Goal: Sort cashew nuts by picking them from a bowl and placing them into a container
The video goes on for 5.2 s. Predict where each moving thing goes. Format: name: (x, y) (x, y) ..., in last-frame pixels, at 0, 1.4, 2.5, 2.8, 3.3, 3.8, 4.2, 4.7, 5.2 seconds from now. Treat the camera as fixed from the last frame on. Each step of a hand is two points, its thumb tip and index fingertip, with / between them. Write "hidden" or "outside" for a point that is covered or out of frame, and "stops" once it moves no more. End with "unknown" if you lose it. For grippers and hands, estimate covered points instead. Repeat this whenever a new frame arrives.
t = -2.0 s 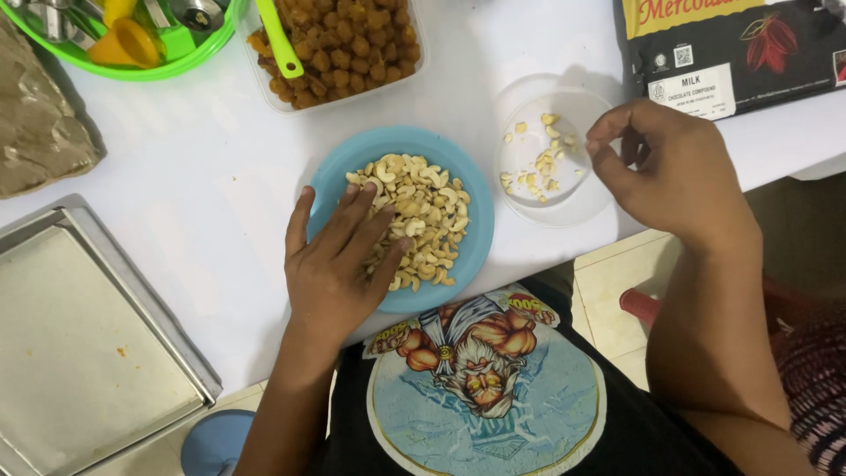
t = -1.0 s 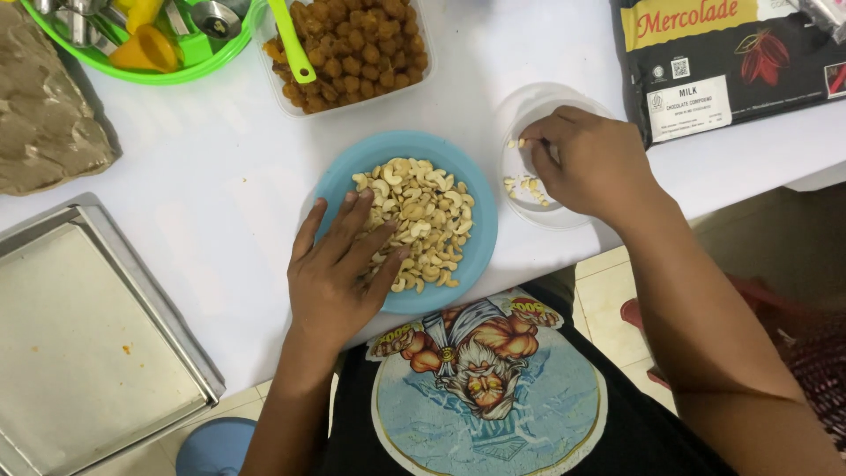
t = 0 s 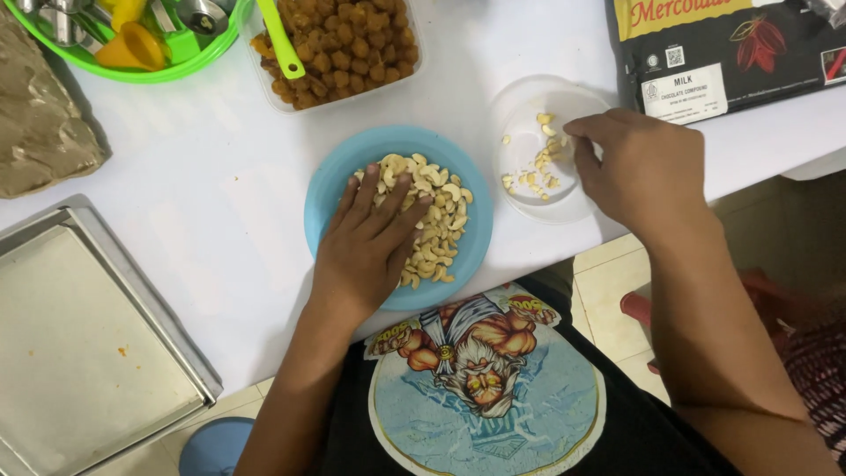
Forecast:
small cashew piece: hidden hidden hidden hidden hidden hidden hidden (497, 244) (463, 247)
left hand: (414, 228)/(427, 200) (420, 241)/(413, 190) (388, 229)/(406, 197) (403, 230)/(407, 198) (391, 227)/(411, 197) (393, 228)/(411, 199) (398, 227)/(410, 201) (472, 250)/(475, 231) (456, 254)/(458, 239)
right hand: (583, 137)/(574, 126) (488, 204)/(475, 192) (565, 145)/(566, 138) (503, 210)/(478, 176) (583, 162)/(579, 151) (574, 153)/(575, 143) (561, 158)/(564, 147) (496, 250)/(503, 236) (474, 235)/(462, 240)

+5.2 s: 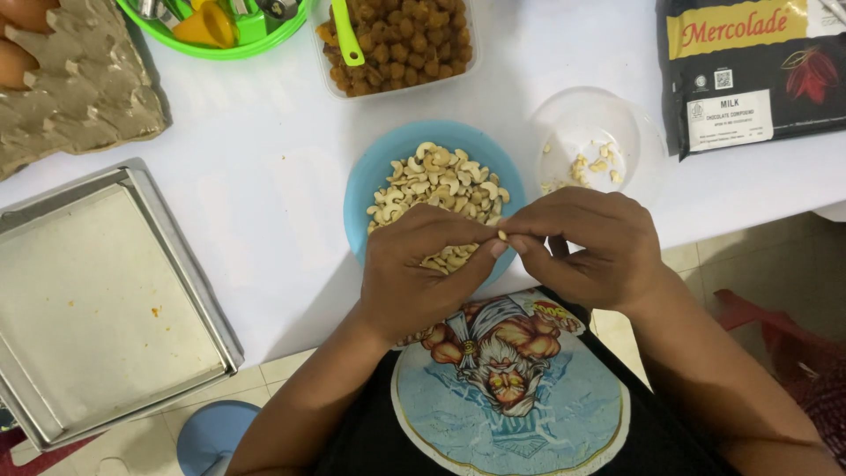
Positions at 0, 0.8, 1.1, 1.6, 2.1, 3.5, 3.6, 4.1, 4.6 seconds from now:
small cashew piece: (502, 235) (494, 238) (491, 244) (495, 243) (480, 242) hidden hidden hidden hidden
left hand: (495, 242)/(499, 227) (493, 243)/(493, 237) (485, 248)/(482, 247) (492, 250)/(486, 245) (477, 244)/(470, 238) (433, 225)/(436, 222) (432, 225)/(435, 222) (426, 222)/(429, 219) (427, 224)/(427, 220)
right hand: (514, 224)/(503, 229) (512, 230)/(499, 237) (507, 240)/(500, 247) (498, 239)/(499, 240) (485, 241)/(485, 236) (578, 188)/(576, 174) (578, 188)/(579, 178) (583, 174)/(579, 161) (575, 192)/(573, 186)

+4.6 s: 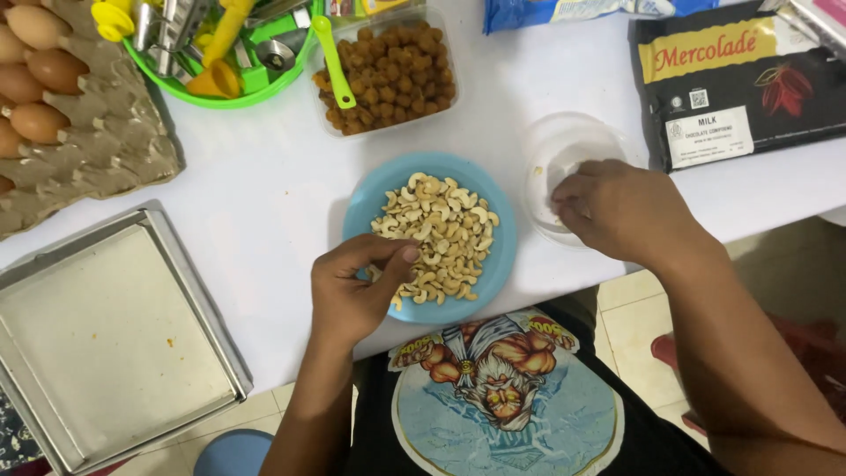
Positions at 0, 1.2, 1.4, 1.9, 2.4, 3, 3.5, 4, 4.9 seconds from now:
clear round plastic container: (576, 175) (576, 175) (576, 175) (576, 175) (572, 185) (602, 166) (624, 154) (607, 145) (562, 136)
bunch of broken cashew bits: hidden (569, 223) (566, 228) (567, 222) (551, 229) (587, 197) (602, 181) (569, 181) hidden
left hand: (418, 250)/(418, 246) (222, 107)/(216, 86) (268, 113)/(259, 94) (489, 170)/(491, 145) (531, 141)/(523, 152) (577, 127)/(552, 135) (583, 130)/(567, 132) (561, 117)/(547, 125) (523, 97)/(501, 121)
right hand: (562, 212)/(562, 205) (574, 209)/(567, 200) (575, 217)/(563, 219) (571, 184)/(554, 162) (557, 221)/(535, 220) (643, 180)/(605, 160) (627, 173)/(622, 116) (580, 176)/(577, 164) (549, 180)/(548, 191)

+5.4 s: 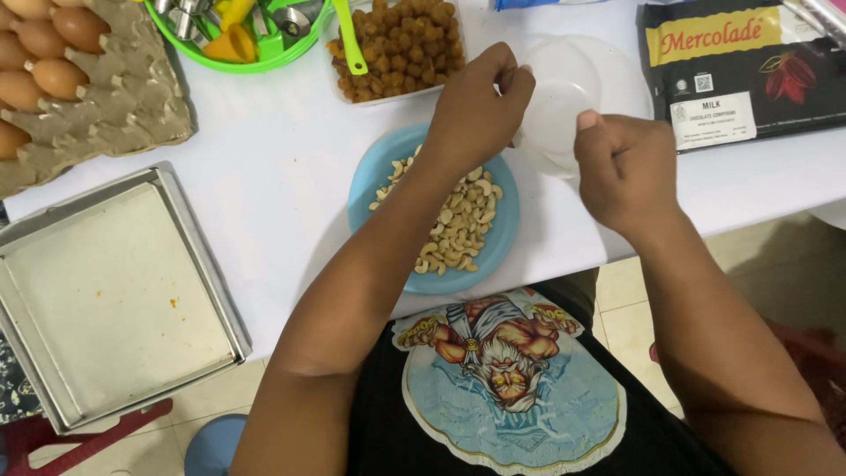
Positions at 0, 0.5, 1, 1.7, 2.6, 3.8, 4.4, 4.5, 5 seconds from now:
clear round plastic container: (555, 106) (597, 103) (669, 127) (603, 85) (567, 136) stops
bunch of broken cashew bits: hidden hidden (612, 157) hidden hidden hidden hidden hidden (405, 169)
left hand: (528, 70)/(502, 94) (537, 87)/(543, 73) (615, 156)/(607, 147) (541, 78)/(519, 93) (459, 231)/(449, 151) (458, 228)/(465, 199) stops
right hand: (590, 116)/(616, 175) (777, 63)/(753, 131) (644, 117)/(605, 105) (635, 140)/(646, 172) (726, 126)/(722, 184) (409, 77)/(428, 130) (402, 90)/(417, 144) (403, 93)/(417, 147) (405, 127)/(377, 126)

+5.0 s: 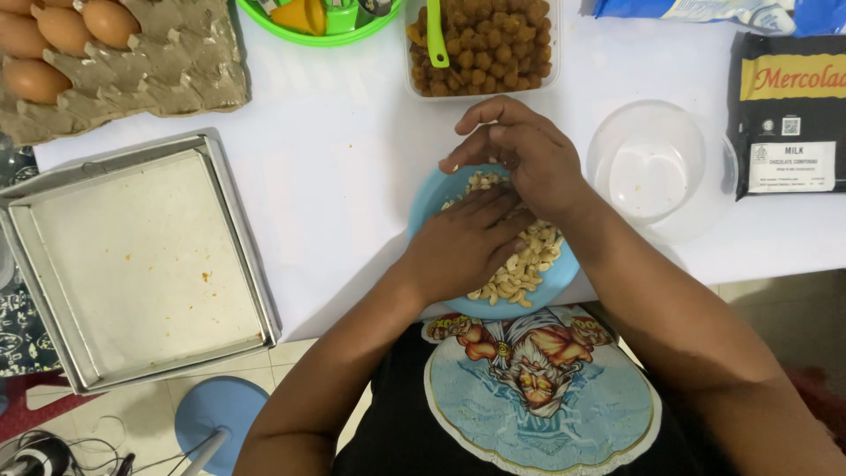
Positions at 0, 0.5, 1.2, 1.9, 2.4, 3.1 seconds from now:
blue bowl of cashews: (494, 233) (494, 233) (495, 225) (501, 205) (511, 204) (511, 204)
left hand: (523, 240)/(535, 212) (519, 243)/(526, 223) (475, 284)/(477, 248) (471, 253)/(472, 220) (445, 228)/(439, 201) (521, 212)/(526, 170)
right hand: (494, 134)/(460, 127) (500, 157)/(457, 148) (505, 259)/(495, 218) (518, 229)/(511, 193) (696, 191)/(692, 175) (649, 197)/(657, 174)

